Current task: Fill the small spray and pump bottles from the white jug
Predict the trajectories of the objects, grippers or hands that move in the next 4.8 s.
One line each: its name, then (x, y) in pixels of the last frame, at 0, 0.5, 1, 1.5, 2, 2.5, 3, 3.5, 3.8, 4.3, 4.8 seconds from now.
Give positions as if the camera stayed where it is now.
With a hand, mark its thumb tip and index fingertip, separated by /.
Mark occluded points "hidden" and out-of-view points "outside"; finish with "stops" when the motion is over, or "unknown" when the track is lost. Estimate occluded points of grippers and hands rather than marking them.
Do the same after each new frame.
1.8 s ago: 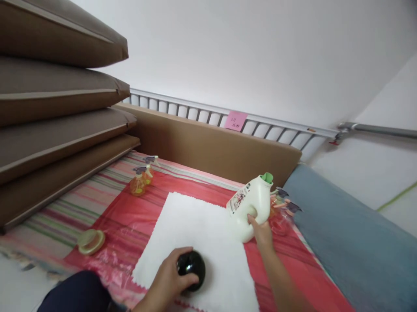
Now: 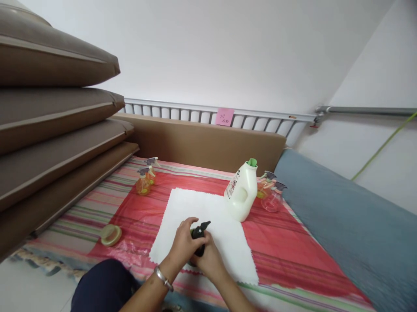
left hand: (203, 238)/(200, 219) (199, 235)/(201, 229) (205, 238)/(199, 221) (203, 235)/(203, 218) (200, 235)/(204, 221) (202, 251)/(197, 226) (205, 254)/(200, 228) stops
right hand: (190, 253)/(196, 230) (190, 252)/(198, 228) (191, 252)/(197, 226) (191, 252)/(196, 227) (191, 252)/(198, 227) (202, 252)/(202, 228) (201, 237)/(202, 236) (201, 236)/(199, 231) (201, 236)/(201, 228) (204, 237)/(199, 227) (201, 236)/(202, 231)

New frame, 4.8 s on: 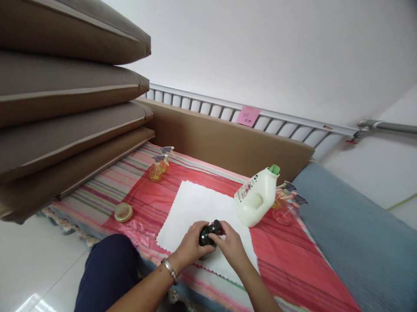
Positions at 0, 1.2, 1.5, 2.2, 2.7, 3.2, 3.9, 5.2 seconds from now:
right hand: (212, 233)/(212, 228) (213, 236)/(208, 219) (214, 234)/(210, 224) (213, 233)/(211, 221) (215, 234)/(211, 228) (214, 234)/(212, 230) (215, 234)/(213, 229) (213, 235)/(212, 221)

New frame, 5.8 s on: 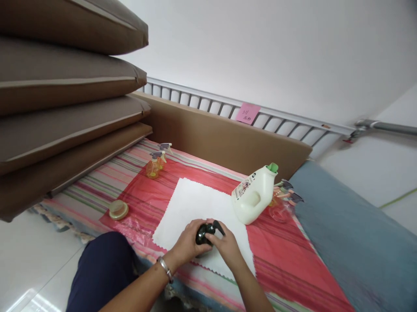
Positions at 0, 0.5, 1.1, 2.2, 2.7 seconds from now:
left hand: (210, 248)/(208, 222) (209, 244)/(207, 220) (205, 241)/(204, 221) (205, 239)/(203, 220) (209, 247)/(207, 221)

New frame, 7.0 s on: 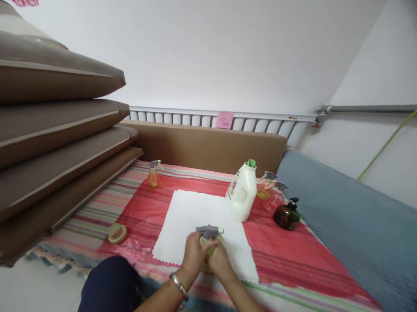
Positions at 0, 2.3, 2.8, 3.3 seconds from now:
grey trigger spray head: (208, 231) (208, 232) (213, 231) (168, 202)
left hand: (213, 240)/(211, 234) (214, 244)/(214, 231) (214, 240)/(215, 233) (187, 206)/(184, 211)
right hand: (202, 249)/(201, 241) (203, 251)/(204, 235) (202, 253)/(202, 239) (202, 256)/(207, 235)

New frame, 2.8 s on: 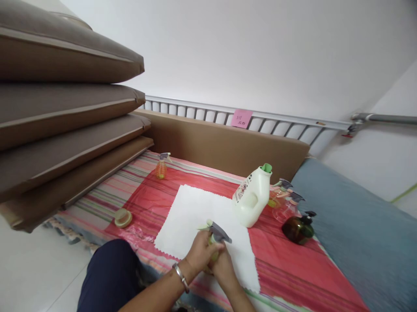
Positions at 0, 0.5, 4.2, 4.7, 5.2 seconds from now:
white jug with green spout: (252, 197) (252, 197) (299, 282) stops
grey trigger spray head: (218, 232) (176, 196) (211, 247) stops
left hand: (219, 241)/(221, 234) (196, 203)/(191, 208) (216, 262)/(211, 253) stops
right hand: (204, 251)/(205, 237) (204, 254)/(211, 234) (288, 272)/(298, 279) unknown

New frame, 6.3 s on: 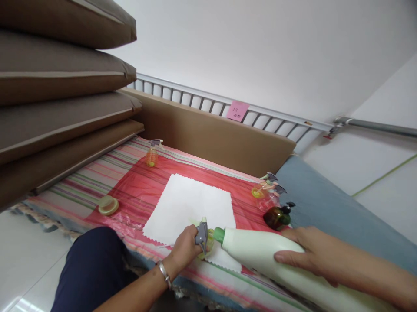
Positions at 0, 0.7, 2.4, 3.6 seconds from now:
white jug with green spout: (287, 264) (286, 264) hidden (231, 188)
left hand: (205, 248)/(200, 240) (205, 248)/(200, 241) (205, 247)/(202, 235) (204, 244)/(202, 226)

